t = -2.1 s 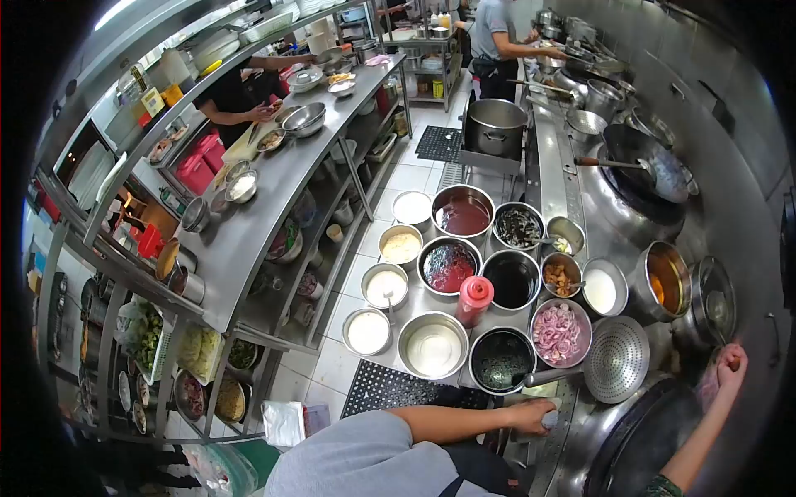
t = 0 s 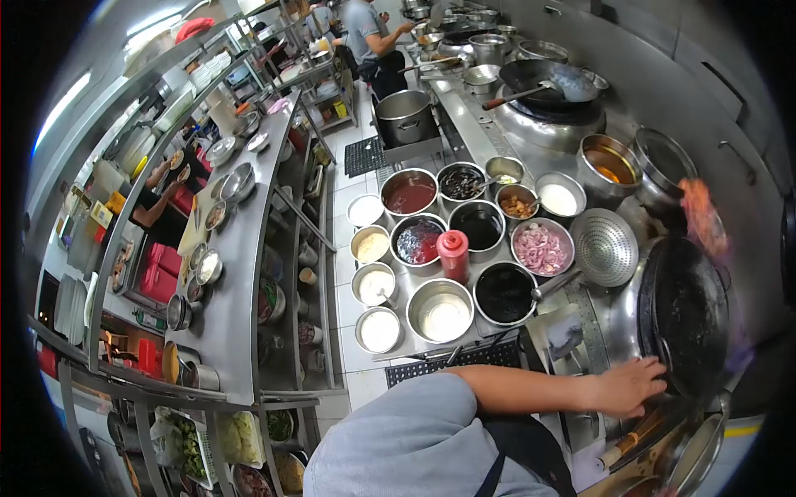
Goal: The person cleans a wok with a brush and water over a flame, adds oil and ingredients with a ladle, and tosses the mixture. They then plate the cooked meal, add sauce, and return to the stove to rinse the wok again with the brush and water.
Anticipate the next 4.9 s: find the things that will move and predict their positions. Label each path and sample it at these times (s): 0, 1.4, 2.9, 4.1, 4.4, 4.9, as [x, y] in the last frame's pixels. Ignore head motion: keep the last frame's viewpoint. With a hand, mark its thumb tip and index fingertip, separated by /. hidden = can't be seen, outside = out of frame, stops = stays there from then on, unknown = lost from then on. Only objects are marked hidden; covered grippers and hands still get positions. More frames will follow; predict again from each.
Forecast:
black wok: [688, 317] [688, 317] [684, 313] [721, 272] [683, 311] [688, 302]
bamboo wok brush: [632, 441] [716, 316] [740, 344] [711, 469] [758, 370] [681, 297]
left hand: [636, 417]/[661, 386] [518, 352]/[529, 331] [668, 390]/[667, 373] [747, 279]/[734, 268] [665, 382]/[667, 367] [657, 377]/[673, 358]
right hand: [663, 490]/[667, 490] [711, 341]/[711, 337] [737, 367]/[739, 357] outside [733, 410]/[745, 399] [686, 328]/[695, 308]

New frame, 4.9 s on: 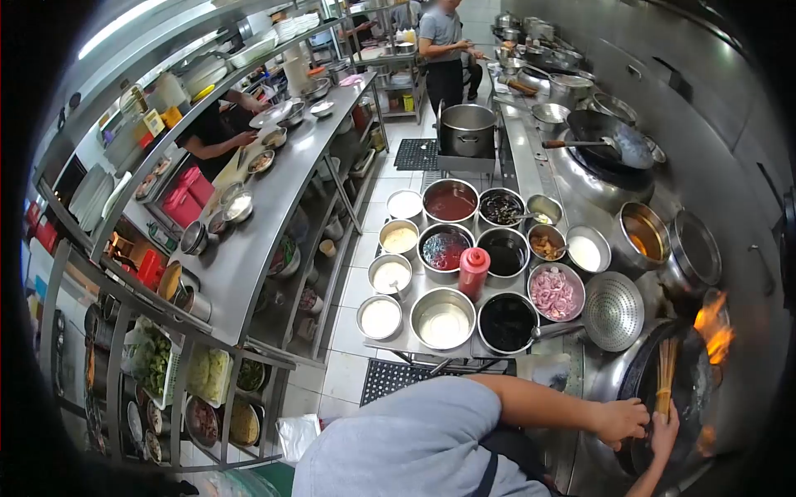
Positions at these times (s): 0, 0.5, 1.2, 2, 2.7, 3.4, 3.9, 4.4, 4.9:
bamboo wok brush: [665, 383] [673, 395] [656, 407] [572, 495] stops
long steel ladle with wooden grip: outside outside outside outside [711, 399] [657, 274] [682, 408] [626, 435] [483, 261]
left hand: [615, 449]/[637, 437] [607, 438]/[637, 417] [577, 415]/[597, 399] [595, 457]/[617, 445] [562, 396]/[579, 379] [452, 304]/[461, 285] [365, 325]/[373, 305] [274, 227]/[276, 220] [250, 181]/[254, 182]
right hand: [660, 415]/[675, 398] [667, 421]/[680, 409] [658, 436]/[664, 426] outside [678, 448]/[693, 435] [644, 301]/[654, 294] [649, 447]/[672, 429] [628, 428]/[626, 422] [389, 281]/[381, 273]

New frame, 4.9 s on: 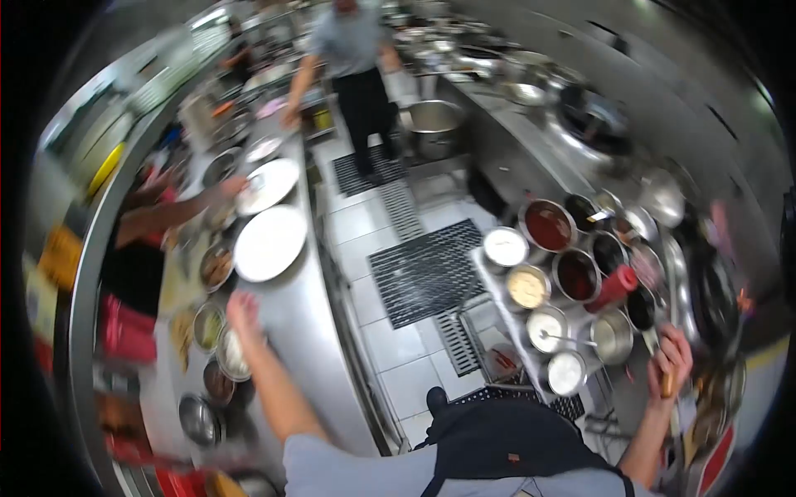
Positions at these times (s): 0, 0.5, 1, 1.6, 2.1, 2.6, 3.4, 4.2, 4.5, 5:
long steel ladle with wooden grip: [665, 280] [633, 293] [591, 288] [584, 276] [655, 281] [741, 290] [741, 335] [740, 340] [733, 331] [733, 332]
small steel ingredient bowl: [218, 265] [216, 266] [215, 266] [260, 254] [493, 210] [700, 234] [732, 271] [732, 256] [677, 238] [353, 478]
left hand: [236, 293]/[238, 289] [220, 278]/[215, 277] [216, 273]/[220, 273] [256, 287]/[256, 291] [480, 232]/[474, 230] [689, 235]/[687, 234] [723, 266]/[721, 263] [722, 264]/[720, 267] [670, 272]/[665, 276] [356, 483]/[355, 474]
right hand: [683, 335]/[678, 334] [645, 354]/[642, 329] [591, 348]/[599, 324] [587, 333]/[592, 310] [666, 321]/[658, 305] [750, 331]/[749, 332] [738, 370]/[744, 355] [742, 379]/[744, 364] [731, 372]/[736, 355] [727, 361]/[731, 347]

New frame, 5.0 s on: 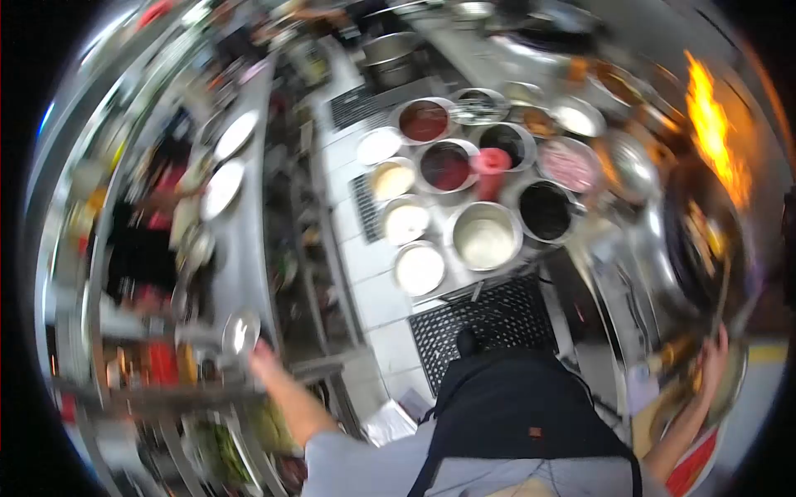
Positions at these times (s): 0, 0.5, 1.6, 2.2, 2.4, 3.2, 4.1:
long steel ladle with wooden grip: [724, 298] [732, 280] [738, 292] [733, 228] [698, 182] [624, 152] [629, 149]
left hand: [247, 344]/[252, 339] [579, 261]/[577, 237] [549, 122]/[548, 125] [544, 128]/[542, 129] [543, 131]/[539, 131] [533, 87]/[530, 85] [519, 101]/[520, 99]
right hand: [706, 342]/[717, 322] [718, 324]/[730, 305] [719, 344]/[729, 335] [724, 305]/[729, 291] [706, 265]/[706, 246] [653, 215]/[646, 198] [654, 213]/[650, 196]

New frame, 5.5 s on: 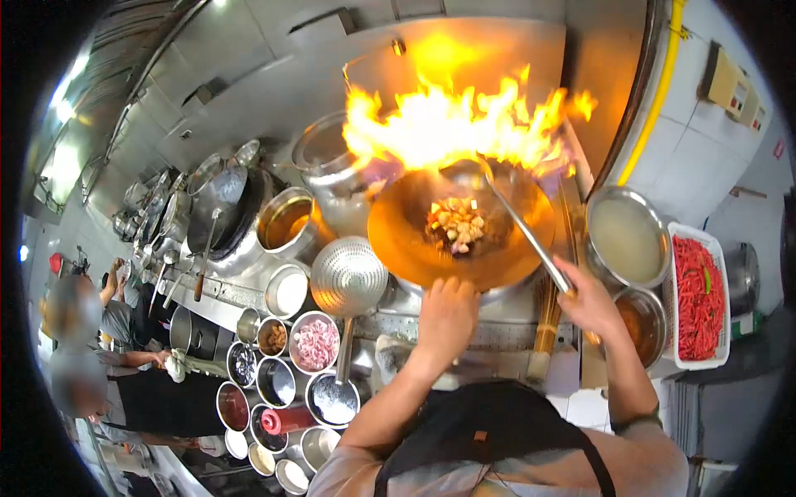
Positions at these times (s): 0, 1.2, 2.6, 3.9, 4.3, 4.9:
long steel ladle with wooden grip: [522, 230] [326, 159] [318, 179] [308, 270] [320, 321] [319, 320]
left hand: [476, 299]/[468, 299] [317, 378]/[308, 368] [310, 316]/[293, 310] [324, 316]/[300, 307] stops
right hand: [562, 298]/[558, 261] [333, 158]/[335, 156] [336, 210]/[335, 188] [354, 308]/[346, 280] [364, 349]/[348, 322] [356, 352]/[349, 328]

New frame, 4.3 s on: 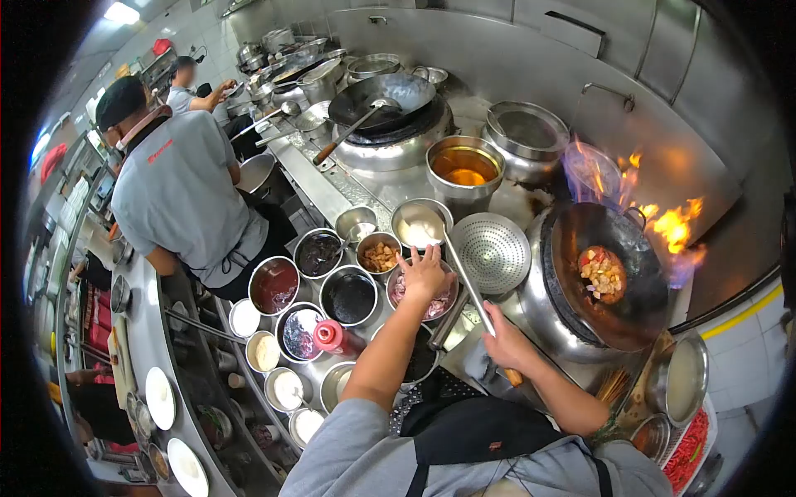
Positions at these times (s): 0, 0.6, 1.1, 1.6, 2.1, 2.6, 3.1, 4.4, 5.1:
black wok: [607, 276] [607, 276] [607, 276] [607, 276] [607, 276] [609, 280] [605, 282] [604, 297] [606, 282]
long steel ladle with wooden grip: [464, 280] [470, 280] [472, 275] [477, 272] [622, 306] [651, 327] [651, 325] [662, 347] [655, 349]
left hand: [454, 276]/[433, 246] [456, 276]/[434, 247] [468, 336]/[457, 305] [479, 390]/[480, 355] [523, 388]/[528, 355] [602, 358]/[602, 348] [608, 350]/[604, 345] [616, 372]/[612, 366] [605, 353]/[600, 347]
right hand: [487, 331]/[489, 299] [489, 332]/[490, 305] [488, 327]/[489, 302] [499, 325]/[495, 302] [621, 375]/[624, 349] [649, 388]/[655, 363] [656, 393]/[663, 365] [684, 411]/[684, 386] [678, 411]/[676, 383]

